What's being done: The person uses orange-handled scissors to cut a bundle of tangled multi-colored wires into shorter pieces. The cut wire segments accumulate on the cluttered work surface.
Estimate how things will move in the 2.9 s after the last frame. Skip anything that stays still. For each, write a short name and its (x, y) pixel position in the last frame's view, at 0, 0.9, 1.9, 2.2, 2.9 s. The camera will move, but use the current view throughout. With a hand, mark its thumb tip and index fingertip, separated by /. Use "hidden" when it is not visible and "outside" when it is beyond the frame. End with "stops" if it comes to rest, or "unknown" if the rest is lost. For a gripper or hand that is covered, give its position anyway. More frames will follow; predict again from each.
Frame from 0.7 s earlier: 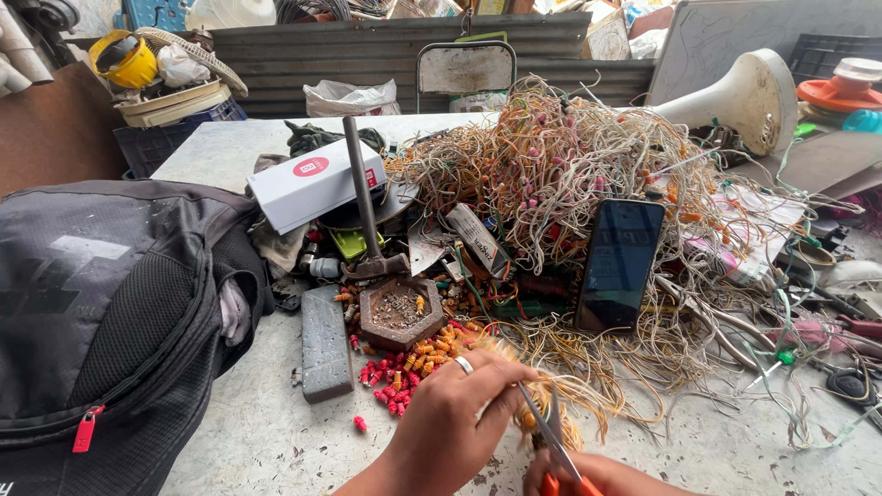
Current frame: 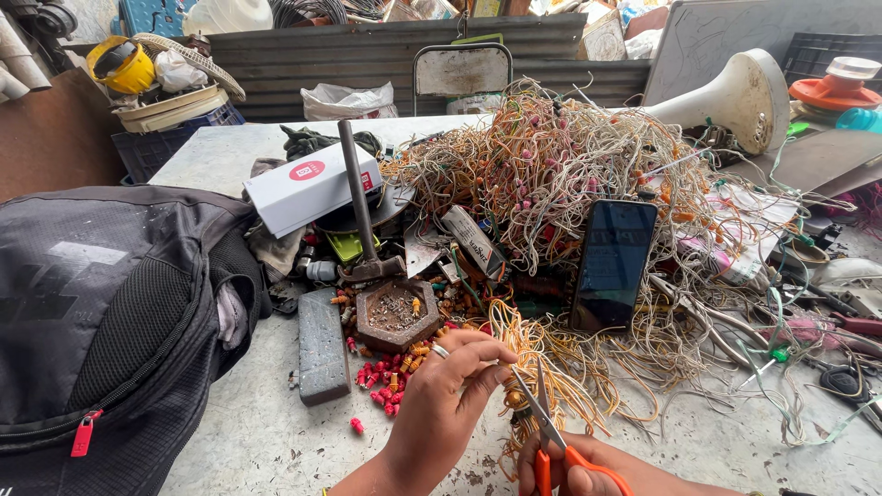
small bundle of orange and white wires: (524, 364) (539, 359) (571, 365) (558, 370) (559, 372)
left hand: (505, 370)/(508, 357) (529, 402)/(539, 390) (532, 416)/(538, 399) (526, 405)/(531, 391) (529, 410)/(539, 399)
right hand: (577, 460)/(529, 480) (590, 459)/(533, 480) (603, 465)/(527, 488) (570, 449)/(529, 480) (559, 437)/(527, 450)

